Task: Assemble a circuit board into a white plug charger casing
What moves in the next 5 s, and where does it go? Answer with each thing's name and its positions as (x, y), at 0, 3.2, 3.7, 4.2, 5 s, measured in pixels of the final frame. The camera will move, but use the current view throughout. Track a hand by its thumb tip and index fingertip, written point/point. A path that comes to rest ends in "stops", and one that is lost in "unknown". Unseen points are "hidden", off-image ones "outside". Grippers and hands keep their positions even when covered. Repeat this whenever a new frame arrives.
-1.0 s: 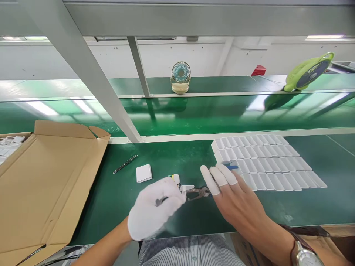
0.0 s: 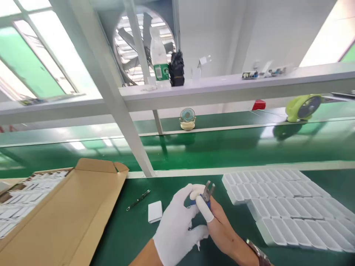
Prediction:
circuit board with attached white plug cap: (187, 223) (187, 223) (187, 223) (191, 210) (196, 193)
white charger casing: (155, 211) (155, 211) (158, 214) (165, 208) (179, 203)
left hand: (203, 228)/(204, 211) (143, 178)/(141, 169) (150, 231)/(165, 205) (166, 220)/(168, 197) (178, 210)/(180, 190)
right hand: (198, 198)/(191, 193) (200, 227)/(197, 209) (197, 241)/(200, 235) (199, 218)/(191, 208) (204, 202)/(200, 186)

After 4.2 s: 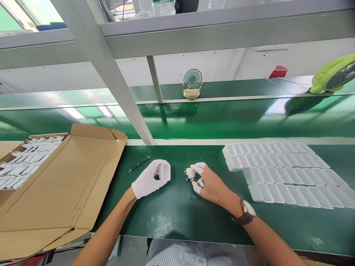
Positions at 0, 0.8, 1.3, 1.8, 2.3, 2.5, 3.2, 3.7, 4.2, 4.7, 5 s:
circuit board with attached white plug cap: (190, 174) (195, 161) (194, 165) (191, 168) (184, 174) (184, 174) (185, 172) (185, 173) (190, 166) (186, 171) (190, 167)
white charger casing: (164, 172) (178, 168) (174, 158) (161, 175) (161, 182) (161, 182) hidden hidden (170, 169) (175, 172) (179, 173)
left hand: (165, 181)/(167, 163) (176, 174)/(180, 157) (172, 164)/(178, 159) (154, 181)/(160, 166) (162, 159)/(164, 159) (168, 158)/(169, 163) (178, 170)/(183, 166) (177, 185)/(175, 162) (170, 177)/(173, 161) (180, 178)/(181, 164) (173, 176)/(175, 155)
right hand: (196, 181)/(189, 172) (202, 168)/(200, 154) (200, 171)/(195, 157) (197, 174)/(193, 159) (191, 181)/(188, 164) (191, 181)/(188, 164) (191, 180)/(188, 164) (191, 180)/(188, 163) (197, 174)/(196, 159) (195, 180)/(192, 164) (198, 176)/(196, 160)

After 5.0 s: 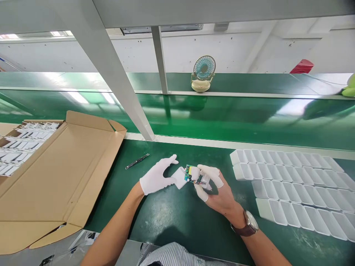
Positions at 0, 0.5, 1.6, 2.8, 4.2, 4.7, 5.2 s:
circuit board with attached white plug cap: (192, 174) (198, 169) (185, 180) (184, 179) hidden (176, 177) (174, 172)
white charger casing: (180, 177) (180, 170) (175, 178) (174, 179) hidden (182, 181) (178, 180)
left hand: (172, 179)/(176, 157) (181, 178)/(181, 158) (172, 187)/(181, 169) (175, 187)/(182, 170) unknown
right hand: (200, 184)/(201, 168) (205, 178)/(206, 162) (194, 189)/(192, 173) (192, 189)/(190, 175) (194, 185)/(189, 172) (186, 191)/(178, 183) (187, 187)/(179, 179)

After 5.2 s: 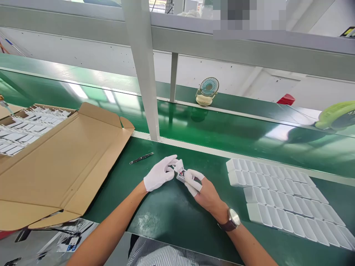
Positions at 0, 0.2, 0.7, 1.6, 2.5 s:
circuit board with attached white plug cap: (180, 169) (181, 174) (188, 165) (191, 166) (186, 170)
white charger casing: (182, 177) (184, 179) (185, 177) (187, 174) (190, 176)
left hand: (177, 174)/(179, 157) (175, 171)/(178, 155) (184, 184)/(182, 160) (187, 184)/(187, 164) (184, 173)/(185, 165)
right hand: (190, 184)/(183, 176) (189, 184)/(182, 177) (191, 178)/(187, 170) (193, 176)/(189, 170) (190, 184)/(186, 172)

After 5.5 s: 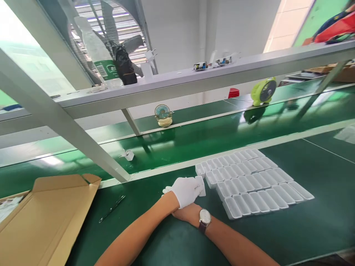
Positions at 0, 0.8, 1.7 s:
white charger casing: (200, 185) (156, 189) (156, 189)
dark metal tweezers: (112, 209) (116, 206) (105, 203)
left hand: (200, 187)/(197, 192) (119, 207)/(120, 200) (103, 208)/(105, 203)

